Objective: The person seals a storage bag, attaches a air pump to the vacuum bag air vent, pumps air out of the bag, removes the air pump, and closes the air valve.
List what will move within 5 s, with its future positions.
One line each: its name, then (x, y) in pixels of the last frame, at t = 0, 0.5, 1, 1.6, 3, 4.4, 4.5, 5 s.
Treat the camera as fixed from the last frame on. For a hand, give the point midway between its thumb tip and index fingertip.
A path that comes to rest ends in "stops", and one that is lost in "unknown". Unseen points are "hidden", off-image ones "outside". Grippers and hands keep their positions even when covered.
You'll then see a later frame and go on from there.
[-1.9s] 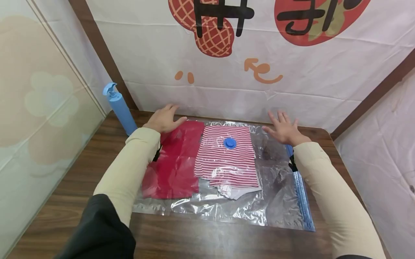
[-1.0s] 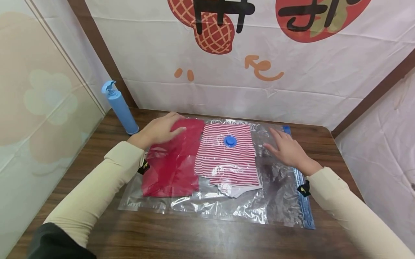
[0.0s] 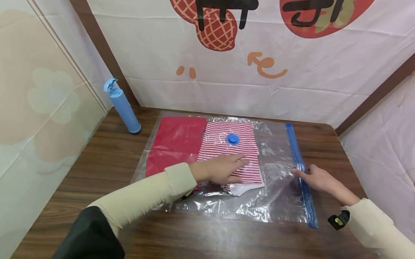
right hand: (294, 169) (292, 174) (295, 173) (294, 180) (257, 147) (241, 139) (243, 139) (233, 140)

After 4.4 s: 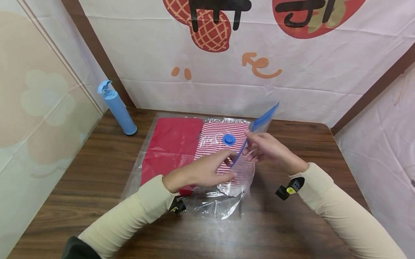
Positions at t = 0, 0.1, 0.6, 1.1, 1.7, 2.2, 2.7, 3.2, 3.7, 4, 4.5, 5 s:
left hand: (229, 166) (226, 163) (213, 157) (210, 153) (206, 148) stops
right hand: (237, 139) (238, 139) (228, 140) (216, 142) (214, 144) (212, 145) (212, 143) (215, 145) stops

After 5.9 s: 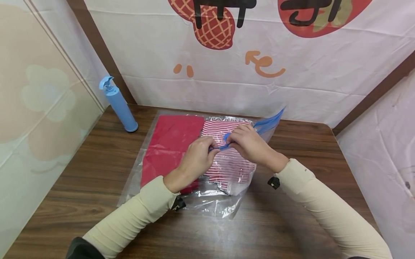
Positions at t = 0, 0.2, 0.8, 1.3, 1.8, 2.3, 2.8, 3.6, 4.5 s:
right hand: (220, 144) (222, 144) (224, 142) (226, 142) (229, 140) (231, 139) (233, 138) (237, 135) (240, 133)

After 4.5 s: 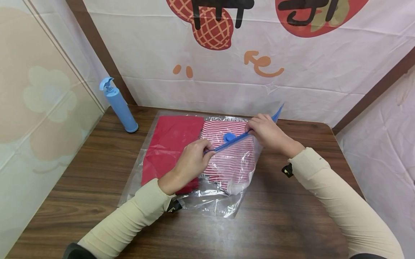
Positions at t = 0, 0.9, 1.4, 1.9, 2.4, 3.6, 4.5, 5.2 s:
left hand: (205, 152) (204, 153) (205, 153) (205, 153) (204, 153) (203, 152) (215, 147) (214, 147)
right hand: (240, 132) (243, 131) (245, 128) (248, 128) (248, 126) (256, 123) stops

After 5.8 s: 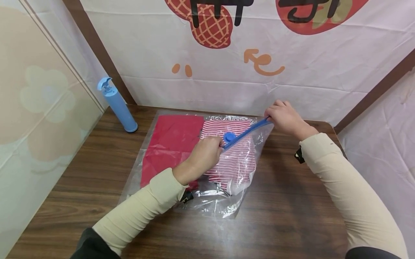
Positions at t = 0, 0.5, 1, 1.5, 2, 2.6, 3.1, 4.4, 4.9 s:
right hand: (259, 119) (262, 119) (262, 118) (266, 118) (266, 118) (269, 117) (272, 117) (278, 119) (279, 117)

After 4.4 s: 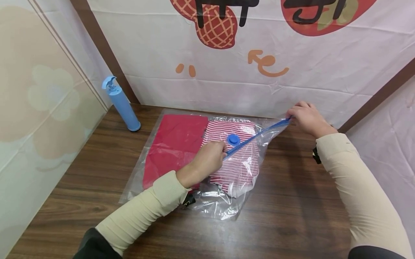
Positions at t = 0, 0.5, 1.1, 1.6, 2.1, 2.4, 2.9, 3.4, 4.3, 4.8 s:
right hand: (281, 120) (282, 118) (284, 118) (284, 119) (284, 118) (285, 119) (284, 119) (278, 120) (268, 123) (266, 122)

